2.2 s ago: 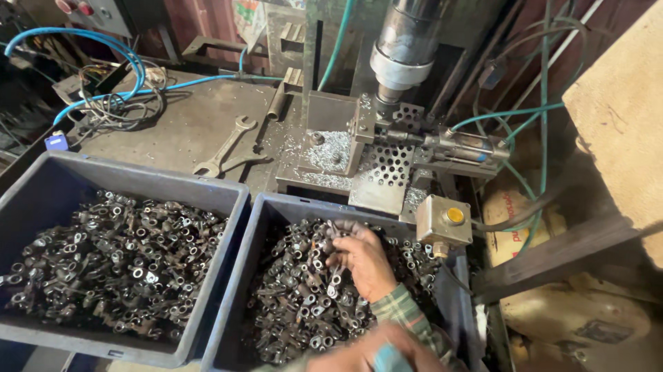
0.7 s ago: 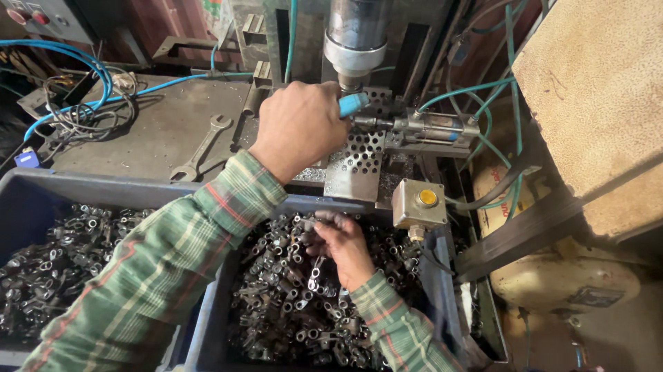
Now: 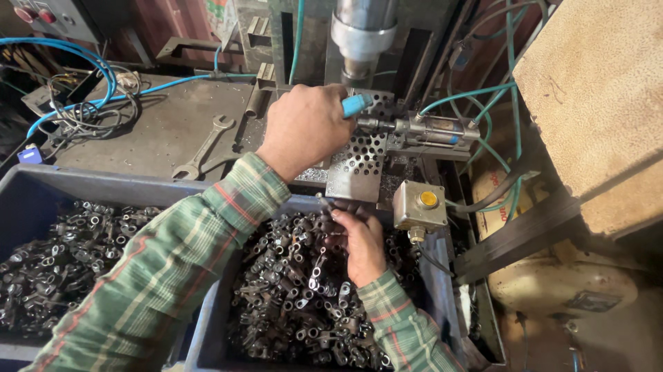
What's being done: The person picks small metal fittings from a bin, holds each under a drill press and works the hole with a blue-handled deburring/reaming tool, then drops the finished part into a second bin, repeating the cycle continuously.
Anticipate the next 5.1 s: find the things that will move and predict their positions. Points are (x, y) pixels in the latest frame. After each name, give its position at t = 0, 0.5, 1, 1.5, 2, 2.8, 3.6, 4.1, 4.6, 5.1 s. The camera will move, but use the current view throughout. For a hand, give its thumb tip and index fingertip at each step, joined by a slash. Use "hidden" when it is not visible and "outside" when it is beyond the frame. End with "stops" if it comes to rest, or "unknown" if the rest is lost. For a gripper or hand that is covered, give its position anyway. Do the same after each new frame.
blue-handled metal tool: (353, 105) (250, 160) (180, 271) (183, 268) (181, 269) (160, 249) (283, 211) (289, 225) stops
small metal fitting: (325, 206) (358, 183) (357, 123) (351, 121) stops
left hand: (346, 116)/(336, 109) (272, 169)/(270, 153) (171, 278)/(180, 257) (179, 281)/(192, 275) (177, 284)/(188, 278) (181, 259)/(173, 243) (308, 213)/(310, 195) (301, 223)/(301, 207) stops
right hand: (338, 213)/(333, 208) (359, 198)/(363, 184) (363, 128)/(367, 120) (366, 152)/(367, 141) (387, 200)/(417, 207) (288, 253)/(295, 244) (326, 215)/(314, 205) (317, 222)/(316, 214) stops

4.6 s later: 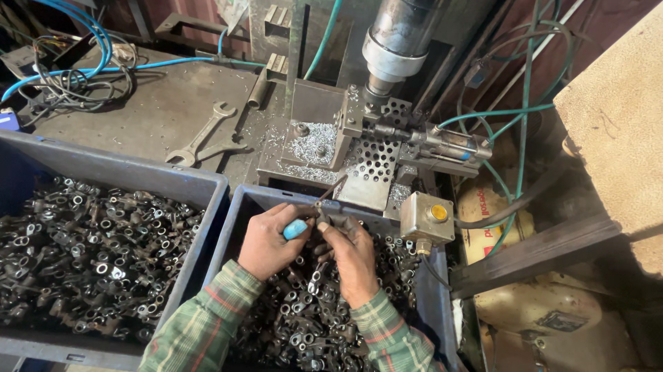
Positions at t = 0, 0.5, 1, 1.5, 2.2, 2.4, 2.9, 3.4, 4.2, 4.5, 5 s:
blue-handled metal tool: (296, 228) (296, 228) (296, 229) (305, 197) (404, 122) (401, 110) (382, 98) (338, 110) (173, 281) (171, 277) (168, 270)
small metal fitting: (320, 212) (320, 212) (321, 213) (322, 221) (322, 225) (322, 221) (328, 215) (344, 207) (375, 135) (370, 125) (366, 131)
left hand: (309, 227)/(309, 212) (311, 225)/(310, 211) (310, 226)/(310, 211) (327, 191)/(321, 179) (379, 128)/(374, 125) (378, 122)/(371, 118) (373, 109)/(361, 105) (351, 127)/(342, 116) (159, 284)/(178, 265) (163, 281)/(167, 280) (161, 279)/(167, 279)
right hand: (324, 228)/(321, 218) (325, 227)/(323, 218) (325, 227)/(324, 218) (322, 229)/(321, 221) (325, 231)/(318, 219) (323, 233)/(320, 218) (330, 229)/(331, 216) (343, 223)/(343, 211) (384, 135)/(384, 126) (377, 124)/(378, 118) (388, 179)/(391, 176)

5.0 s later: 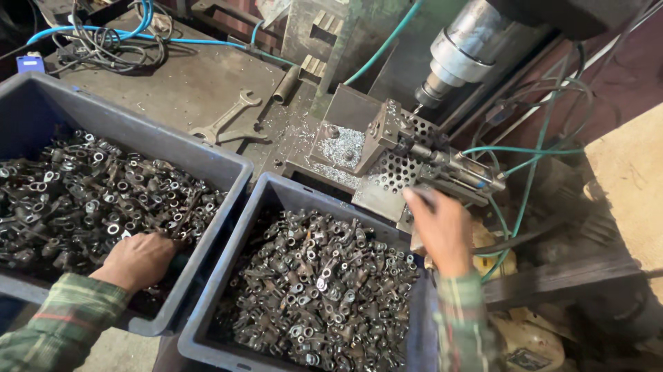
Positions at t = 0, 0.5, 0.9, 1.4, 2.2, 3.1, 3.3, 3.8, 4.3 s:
blue-handled metal tool: (174, 243) (171, 268) (167, 264) (234, 189) (308, 199) (307, 202) (300, 191) (278, 152) (388, 131)
small metal fitting: hidden hidden hidden (275, 201) (344, 218) (345, 219) (339, 219) (310, 242) (306, 239)
left hand: (167, 251)/(170, 252) (161, 265)/(167, 264) (159, 269)/(175, 258) (264, 214)/(260, 200) (332, 224)/(331, 209) (329, 218)/(338, 188) (322, 202)/(325, 164) (307, 153)/(309, 145) (401, 145)/(380, 137)
right hand: (410, 193)/(412, 191) (419, 226)/(443, 227) (303, 245)/(312, 237) (302, 245)/(317, 217) (343, 229)/(355, 207) (339, 228)/(349, 217) (332, 230)/(342, 219) (299, 246)/(308, 233) (298, 248)/(307, 236)

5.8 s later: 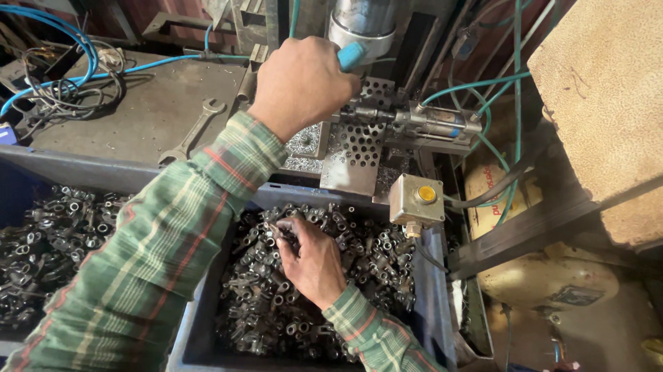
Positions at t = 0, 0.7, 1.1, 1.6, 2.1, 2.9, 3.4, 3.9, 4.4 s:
blue-handled metal tool: (350, 56) (311, 76) (140, 199) (163, 262) (162, 260) (159, 266) (146, 226) (275, 235) (228, 224)
small metal fitting: (280, 232) (287, 225) (329, 191) (350, 114) stops
small metal fitting: hidden hidden hidden hidden hidden hidden hidden (290, 207) (315, 191)
left hand: (349, 80)/(327, 76) (330, 95)/(325, 83) (166, 202)/(162, 190) (155, 285)/(169, 268) (148, 277)/(166, 258) (151, 278)/(167, 260) (179, 229)/(157, 227) (278, 237)/(285, 210) (253, 214)/(246, 206)
right hand: (279, 240)/(282, 226) (287, 233)/(288, 214) (333, 194)/(333, 180) (361, 114)/(364, 107) (381, 171)/(394, 160) (276, 234)/(287, 223) (270, 235)/(272, 225) (296, 211)/(286, 205) (312, 204)/(311, 181)

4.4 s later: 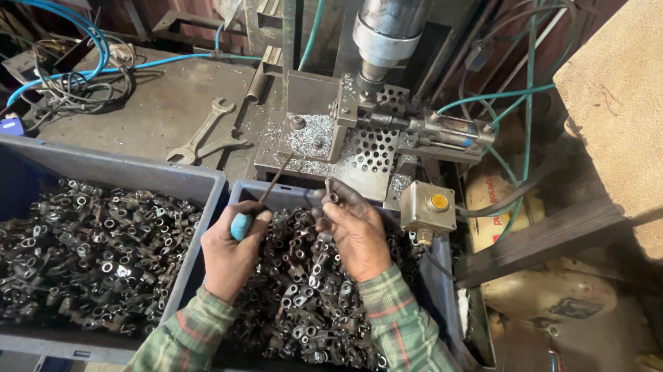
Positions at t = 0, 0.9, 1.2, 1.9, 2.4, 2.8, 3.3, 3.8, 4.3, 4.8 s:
blue-handled metal tool: (242, 224) (255, 231) (255, 231) (252, 232) (262, 206) (363, 121) (376, 82) (368, 78) (216, 140) (169, 278)
small metal fitting: (330, 194) (301, 213) (300, 217) (294, 226) (293, 229) (298, 229) (300, 229) (317, 214) (352, 178) (379, 126)
left hand: (268, 216)/(260, 207) (278, 222)/(269, 215) (278, 223)/(269, 216) (275, 224)/(267, 216) (293, 195)/(281, 188) (364, 126)/(351, 119) (370, 98)/(362, 85) (366, 97)/(355, 86) (249, 154)/(242, 146) (156, 281)/(178, 262)
right hand: (328, 207)/(327, 184) (310, 224)/(305, 209) (307, 227)/(307, 213) (305, 235)/(297, 218) (300, 232)/(297, 221) (300, 232)/(298, 224) (307, 227)/(301, 219) (329, 211)/(324, 204) (361, 194)/(359, 179) (379, 133)/(387, 125)

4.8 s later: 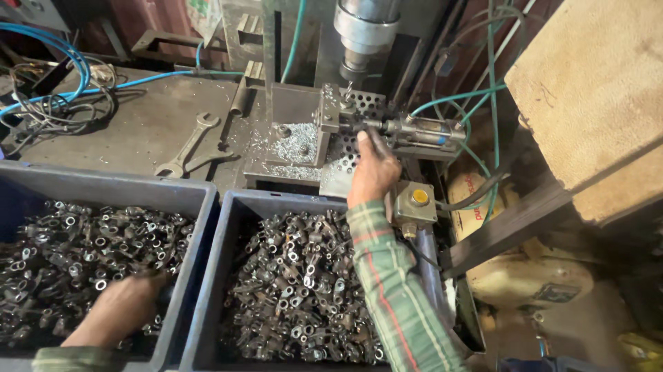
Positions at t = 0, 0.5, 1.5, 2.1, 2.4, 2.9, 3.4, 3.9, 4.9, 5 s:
blue-handled metal tool: (166, 289) (165, 294) (143, 275) (135, 273) (137, 282) (138, 286) (144, 294) (124, 253) (237, 225) (237, 227)
small metal fitting: (362, 128) (347, 123) stops
left hand: (153, 293)/(174, 273) (152, 297)/(169, 282) (130, 293)/(140, 277) (129, 290)/(131, 285) (131, 285)/(129, 281) (129, 296)/(130, 291) (138, 302)/(143, 292) (153, 266)/(147, 260) (260, 226)/(258, 205) (263, 226)/(259, 206)
right hand: (362, 135)/(368, 127) (347, 123)/(351, 116) (385, 204)/(400, 203) (272, 269)/(275, 263) (273, 269)/(276, 263) (274, 267)/(276, 261) (274, 267)/(276, 262) (274, 262)/(274, 246) (306, 230)/(313, 209) (305, 230)/(311, 208)

